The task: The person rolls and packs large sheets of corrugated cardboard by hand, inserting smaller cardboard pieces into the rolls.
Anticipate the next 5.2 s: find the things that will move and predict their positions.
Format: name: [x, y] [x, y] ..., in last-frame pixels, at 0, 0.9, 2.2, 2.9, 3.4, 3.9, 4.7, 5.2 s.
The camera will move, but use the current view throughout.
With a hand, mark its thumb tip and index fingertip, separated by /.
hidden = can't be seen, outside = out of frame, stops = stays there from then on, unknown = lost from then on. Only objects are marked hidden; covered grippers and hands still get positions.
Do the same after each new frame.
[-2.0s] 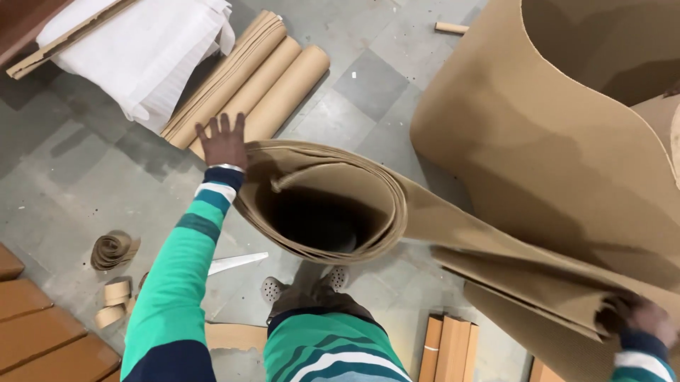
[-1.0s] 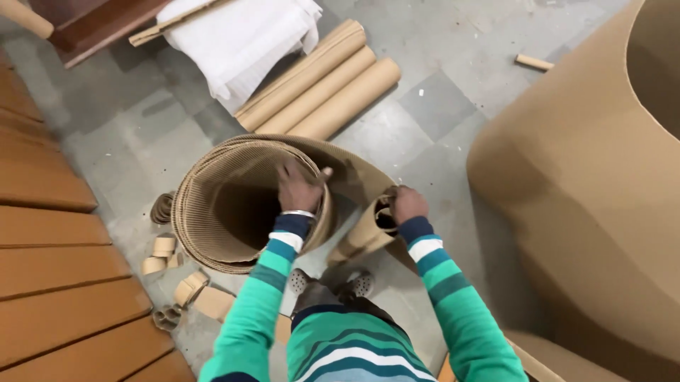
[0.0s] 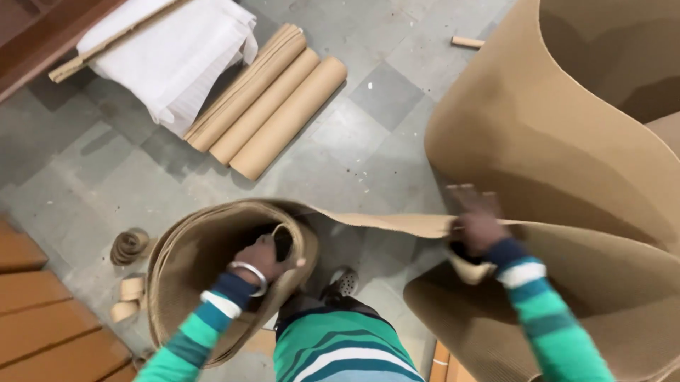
long corrugated cardboard sheet: [239, 265] [267, 247] [276, 240] [265, 269] [282, 225] [279, 238] [242, 239] [244, 267]
small corrugated cardboard piece: [470, 260] [485, 216] [521, 257] [361, 218] [470, 211] [451, 254] [475, 210] [426, 261]
left hand: [296, 275]/[268, 244] [277, 269]/[293, 253] [195, 277]/[208, 266] [330, 281]/[329, 249] [225, 282]/[241, 264] [359, 270]/[332, 238] [175, 293]/[180, 283] [313, 256]/[289, 239]
right hand: [457, 239]/[454, 229] [549, 200]/[555, 190] [598, 250]/[606, 253] [362, 196]/[361, 194] [524, 199]/[540, 198] [466, 220]/[467, 209] [538, 187]/[550, 190] [430, 245]/[421, 238]

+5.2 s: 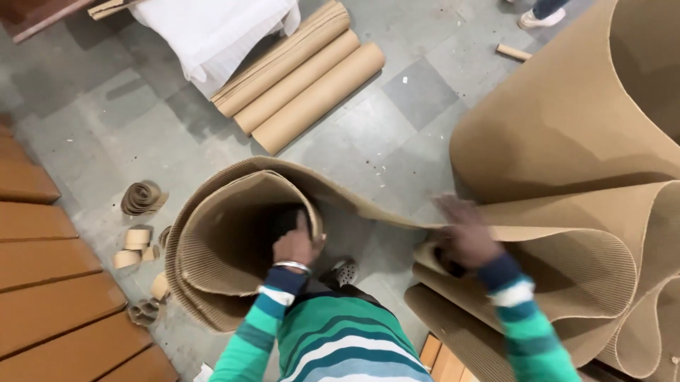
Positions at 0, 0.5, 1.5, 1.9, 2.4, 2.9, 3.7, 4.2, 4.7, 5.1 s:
long corrugated cardboard sheet: [255, 239] [276, 234] [316, 216] [318, 225] [340, 217] [356, 216] [358, 218] [318, 187] [322, 167] [343, 181]
small corrugated cardboard piece: [438, 258] [385, 233] [422, 238] [538, 278] [449, 224] [482, 209] [501, 278] [489, 249] [484, 256] [469, 250]
left hand: [324, 238]/[302, 218] [269, 273]/[276, 264] [341, 254]/[353, 243] [258, 216]/[260, 214] [362, 277]/[356, 240] [319, 287]/[335, 273] [312, 204]/[269, 187] [215, 143]/[221, 132] [309, 192]/[293, 174] [361, 247]/[361, 217]
right hand: [444, 242]/[436, 234] [426, 202]/[439, 198] [465, 225]/[461, 217] [604, 284]/[619, 290] [452, 206]/[461, 187] [509, 198]/[514, 196] [530, 264]/[532, 261] [548, 243]/[555, 241] [539, 251]/[544, 251] [493, 243]/[498, 243]

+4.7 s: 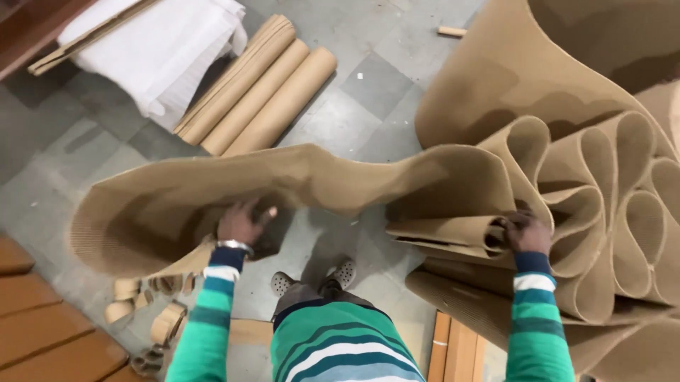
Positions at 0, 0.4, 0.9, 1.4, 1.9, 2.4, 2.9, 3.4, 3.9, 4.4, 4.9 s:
long corrugated cardboard sheet: [287, 186] [305, 195] [291, 176] stops
small corrugated cardboard piece: [457, 236] [436, 234] [364, 241] [290, 233] [280, 205] [302, 330] [307, 310] [334, 335] [325, 317] [325, 322] [323, 324]
left hand: [272, 215]/[254, 200] [334, 257]/[327, 227] [360, 269]/[349, 212] [271, 232]/[277, 210] [265, 262]/[253, 243] [293, 320]/[288, 301] [293, 326]/[300, 307] [305, 309]/[314, 298] [291, 292]/[296, 280] [292, 291]/[304, 278] [299, 305]/[307, 295]
right hand: [504, 219]/[509, 217] [456, 222]/[461, 221] [373, 218]/[377, 210] [291, 258]/[331, 227] [330, 249]/[336, 240] [304, 320]/[310, 315] [315, 312]/[314, 313] [311, 330]/[325, 312] [307, 318]/[321, 300] [314, 310]/[327, 292] [312, 335]/[327, 312]

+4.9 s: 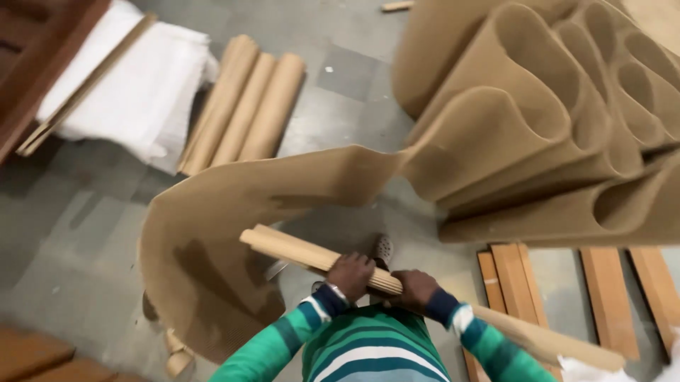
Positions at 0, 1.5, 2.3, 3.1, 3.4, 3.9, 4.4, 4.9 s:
small corrugated cardboard piece: [393, 286] [342, 256] [374, 270] [357, 265] [371, 264] [363, 265] [366, 264] [377, 268]
left hand: [364, 277]/[369, 265] [369, 265]/[366, 258] [360, 281]/[359, 266] [362, 270]/[361, 259] [357, 278]/[354, 258] [356, 267]/[354, 254] [342, 272]/[339, 260] [326, 267]/[327, 251]
right hand: [387, 299]/[391, 276] [397, 286]/[392, 252] [389, 287]/[391, 262] [392, 290]/[392, 269] [385, 279]/[386, 256] [391, 288]/[389, 273] [394, 283]/[392, 261] [414, 288]/[410, 267]

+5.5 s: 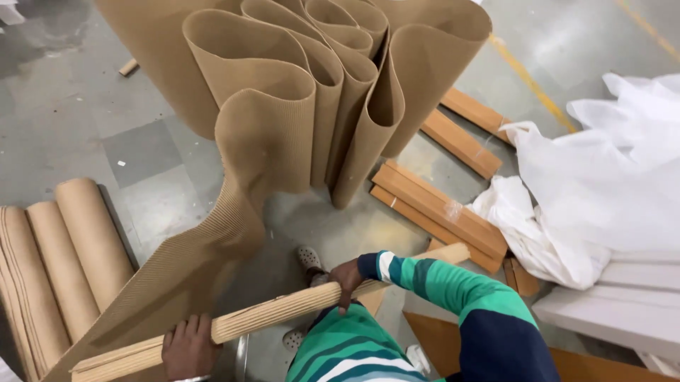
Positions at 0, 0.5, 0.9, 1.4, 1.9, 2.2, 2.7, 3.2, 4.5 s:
small corrugated cardboard piece: [282, 310] [275, 314] [267, 312] [252, 315] [181, 296] [99, 340] [109, 360] [155, 346] [159, 366]
left hand: [217, 340]/[207, 322] [197, 349]/[187, 330] [182, 352]/[164, 332] [180, 367]/[152, 354] [128, 355]/outside [141, 345]/[122, 340] outside/[145, 344] outside/[76, 376] outside
right hand: [342, 307]/[332, 292] [351, 305]/[343, 291] [350, 303]/[340, 286] [346, 283]/[340, 265] [311, 281]/[310, 257] [271, 308]/[252, 269] outside/[133, 347] [220, 365]/[167, 342] [282, 316]/[225, 300]

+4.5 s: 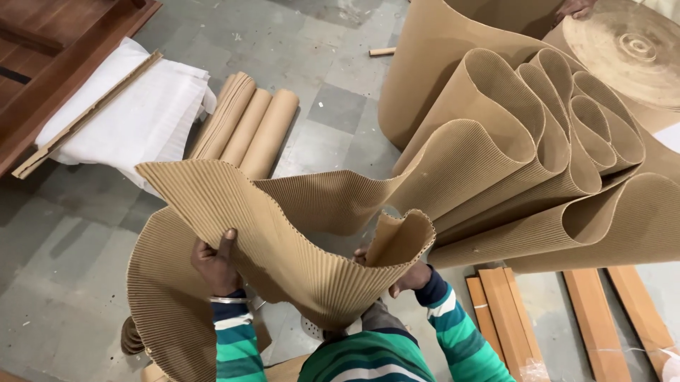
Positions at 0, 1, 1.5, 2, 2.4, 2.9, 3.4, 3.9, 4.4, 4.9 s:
long corrugated cardboard sheet: [329, 202] [329, 202] [329, 202] [329, 202] [329, 202] [313, 228] [266, 193] [244, 218] [241, 231] [243, 236]
small corrugated cardboard piece: [297, 249] [284, 232] [263, 236] [267, 247] [277, 257] [248, 268] [237, 294] [263, 291] [252, 295] [253, 317]
left hand: [232, 230]/[222, 224] [197, 257]/[190, 255] [187, 276]/[178, 274] [205, 319]/[183, 326] [235, 347]/[230, 363] [244, 356]/[215, 381] [244, 364]/[238, 370] [275, 359]/[261, 371] [289, 360]/[290, 371] [283, 367]/outside
right hand: [396, 300]/[364, 250] [385, 203]/[390, 195] [345, 177]/[349, 161] [322, 181]/[322, 165] [319, 190]/[320, 180] [266, 197]/[263, 186] [234, 255]/[206, 232] [233, 336]/[214, 365] [260, 374]/outside [263, 360]/outside

